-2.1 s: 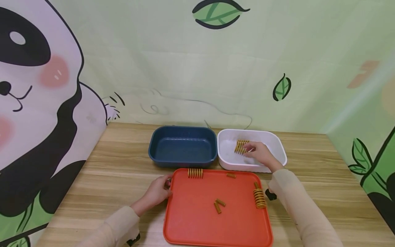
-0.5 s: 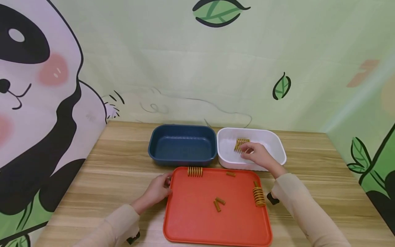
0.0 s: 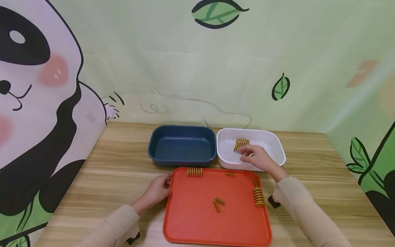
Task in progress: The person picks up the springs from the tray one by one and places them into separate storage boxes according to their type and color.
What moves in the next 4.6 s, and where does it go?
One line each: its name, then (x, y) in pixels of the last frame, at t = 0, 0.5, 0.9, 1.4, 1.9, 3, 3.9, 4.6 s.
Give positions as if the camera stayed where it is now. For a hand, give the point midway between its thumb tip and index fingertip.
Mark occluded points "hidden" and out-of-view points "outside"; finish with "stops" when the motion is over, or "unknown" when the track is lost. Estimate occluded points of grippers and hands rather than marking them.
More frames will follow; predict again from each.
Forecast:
right hand: (234, 152) (233, 154) (233, 156) (233, 159) (231, 162) (229, 170) (226, 174) (224, 173)

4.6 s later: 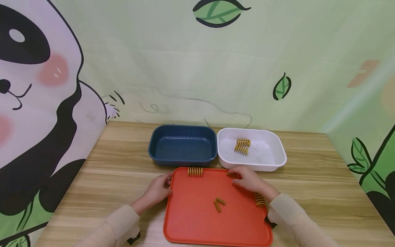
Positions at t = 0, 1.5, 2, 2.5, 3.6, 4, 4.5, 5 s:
small yellow spring: (231, 174) (229, 180) (227, 178) (226, 176) (224, 167) (223, 163) (220, 160) (217, 158)
right hand: (225, 173) (223, 175) (222, 174) (222, 173) (221, 164) (220, 160) (217, 158) (213, 156)

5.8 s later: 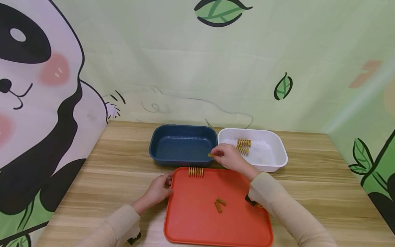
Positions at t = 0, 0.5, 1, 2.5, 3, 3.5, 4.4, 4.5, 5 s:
small yellow spring: (212, 155) (208, 154) (206, 153) (197, 149) (196, 149) (195, 149) (191, 148) stops
right hand: (209, 153) (206, 152) (203, 151) (195, 147) (194, 147) (194, 147) stops

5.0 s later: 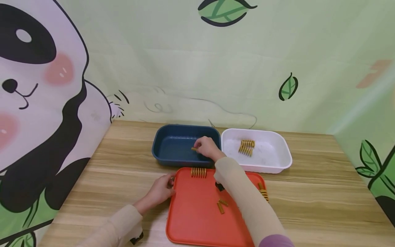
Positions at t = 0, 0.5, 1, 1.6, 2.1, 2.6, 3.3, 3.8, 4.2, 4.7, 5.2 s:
right hand: (194, 147) (194, 149) (194, 151) (193, 149) (192, 149) (192, 149) (193, 150) (193, 152) (194, 155) (194, 158) (195, 163)

